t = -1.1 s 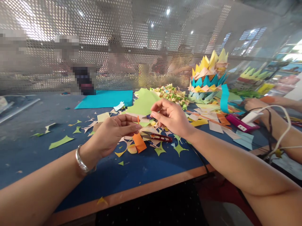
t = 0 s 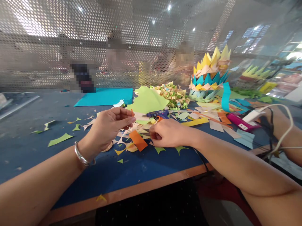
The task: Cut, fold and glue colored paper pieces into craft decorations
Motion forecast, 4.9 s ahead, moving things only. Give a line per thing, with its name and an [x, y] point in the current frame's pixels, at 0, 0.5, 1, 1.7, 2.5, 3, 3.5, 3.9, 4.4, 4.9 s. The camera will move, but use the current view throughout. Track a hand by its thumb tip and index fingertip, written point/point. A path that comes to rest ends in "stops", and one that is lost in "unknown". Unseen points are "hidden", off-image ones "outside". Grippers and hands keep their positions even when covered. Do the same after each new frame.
small orange paper piece: [132, 112] [132, 114] [125, 108] [131, 113] [135, 120] [134, 116] [136, 117] [138, 120] [139, 122] [139, 125]
thin blue stick: hidden [146, 130] [153, 112] [150, 105] [151, 107] [151, 106] [152, 110] [154, 111] [155, 112] [155, 114]
left hand: [138, 119]/[134, 117] [138, 119]/[133, 117] [132, 114]/[128, 113] [137, 119]/[132, 115] [134, 113]/[136, 119] [135, 113]/[136, 121] [137, 116]/[140, 122] [139, 118]/[140, 122] [139, 119]/[141, 124] [141, 122]/[140, 128]
right hand: [154, 143]/[158, 142] [156, 135]/[156, 134] [158, 110]/[159, 111] [161, 99]/[162, 100] [162, 98]/[164, 100] [162, 97]/[164, 99] [155, 101]/[160, 111] [152, 110]/[157, 115] [151, 112]/[157, 116] [150, 113]/[155, 119]

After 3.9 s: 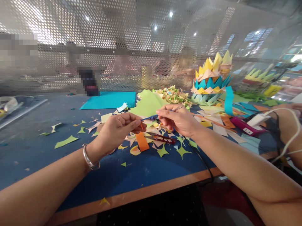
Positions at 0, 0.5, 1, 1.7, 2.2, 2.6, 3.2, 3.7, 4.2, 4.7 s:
left hand: [143, 122]/[144, 125] [143, 122]/[144, 128] [145, 125]/[144, 131] [145, 127]/[142, 128] [145, 129]/[141, 127] [144, 124]/[142, 129] [144, 128]/[141, 128] [146, 130]/[141, 127] [143, 126]/[140, 125] [144, 126]/[140, 125]
right hand: [156, 114]/[161, 119] [155, 116]/[160, 120] [154, 117]/[159, 122] [153, 119]/[159, 122] [154, 118]/[160, 122] [154, 120]/[160, 123] [155, 118]/[159, 123] [153, 122]/[159, 124] stops

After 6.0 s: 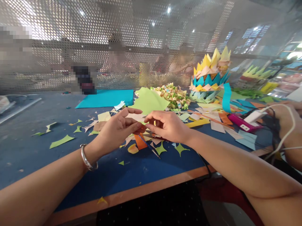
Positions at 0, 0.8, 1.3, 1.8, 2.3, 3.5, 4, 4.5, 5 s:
small orange paper piece: [143, 126] [144, 129] [143, 129] [145, 133] hidden [146, 125] [145, 125] [145, 128] [133, 115]
thin blue stick: [151, 146] [151, 146] [151, 146] [151, 146] [151, 146] [151, 146] [151, 146] [151, 146] [144, 138]
left hand: [143, 123]/[142, 114] [146, 129]/[143, 117] [144, 128]/[143, 119] [145, 135]/[145, 137] [153, 146]/[152, 148] [147, 125]/[145, 130] [145, 123]/[141, 125] [142, 128]/[143, 125] [135, 116]/[129, 114]
right hand: [146, 127]/[146, 126] [146, 128]/[147, 129] [145, 128]/[146, 129] [147, 127]/[148, 128] [151, 126]/[150, 128] [149, 126]/[149, 126] [150, 127]/[152, 127] [147, 130]/[149, 130] [146, 144]/[150, 143]

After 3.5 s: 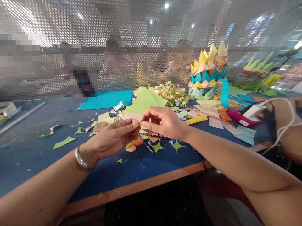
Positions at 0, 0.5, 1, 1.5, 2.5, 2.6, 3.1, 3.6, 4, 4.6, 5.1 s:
small orange paper piece: [140, 124] [138, 124] [139, 127] [128, 115] [120, 110] [120, 110] [120, 110] [119, 110] [120, 110] [121, 111] [123, 113]
thin blue stick: [145, 144] [145, 144] [145, 144] [139, 137] [137, 120] stops
left hand: [140, 124]/[140, 129] [138, 122]/[135, 124] [137, 127]/[137, 124] [130, 116]/[124, 114] [120, 112]/[117, 112] [119, 112]/[117, 112] [120, 112]/[117, 112] [120, 113]/[117, 112] [119, 113]/[117, 113] [119, 113]/[118, 113] [122, 113]/[121, 113]
right hand: [142, 125]/[143, 125] [143, 126]/[146, 126] [141, 128]/[144, 128] [143, 143]/[147, 141] [149, 129]/[150, 128] stops

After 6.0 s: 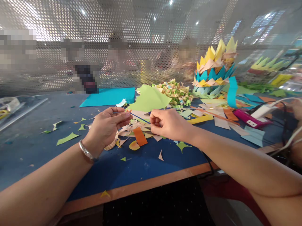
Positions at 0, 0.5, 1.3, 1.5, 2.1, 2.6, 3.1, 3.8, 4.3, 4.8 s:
thin blue stick: [144, 121] [146, 125] [146, 128] [146, 128] [146, 128] hidden hidden hidden hidden hidden
yellow paper petal: [134, 146] [134, 146] [134, 146] [135, 146] [132, 131] [141, 125] [142, 119] [140, 120] [140, 121] [142, 123]
left hand: [129, 113]/[123, 111] [128, 111]/[120, 108] [140, 133]/[139, 133] [140, 146]/[138, 141] [139, 122]/[136, 124] [142, 126]/[140, 115] [143, 123]/[140, 115] [143, 124]/[140, 121] [142, 126]/[138, 122] [143, 129]/[140, 125]
right hand: [154, 128]/[154, 127] [158, 131]/[159, 131] [159, 133]/[159, 133] [159, 132]/[159, 133] [153, 129]/[155, 130] [145, 127]/[148, 127] [147, 123]/[150, 126] [145, 125]/[148, 126] [145, 125]/[148, 127] [148, 126]/[149, 127]

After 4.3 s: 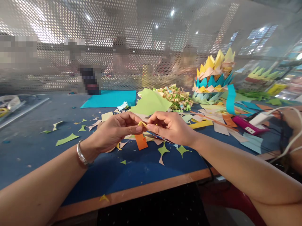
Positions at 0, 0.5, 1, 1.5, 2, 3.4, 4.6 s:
yellow paper petal: [143, 124] [144, 126] [146, 128] [145, 130] [145, 129] [144, 125] [142, 133]
left hand: [144, 129]/[141, 125] [145, 132]/[142, 128] [146, 133]/[145, 129] [145, 130]/[144, 131] [143, 131]/[144, 130] [144, 125]/[142, 125] [143, 130]/[140, 129]
right hand: [147, 128]/[150, 130] [150, 129]/[151, 130] [149, 129]/[150, 131] [149, 131]/[149, 132] [149, 130]/[149, 131] [149, 128]/[147, 129] [146, 135]/[144, 136]

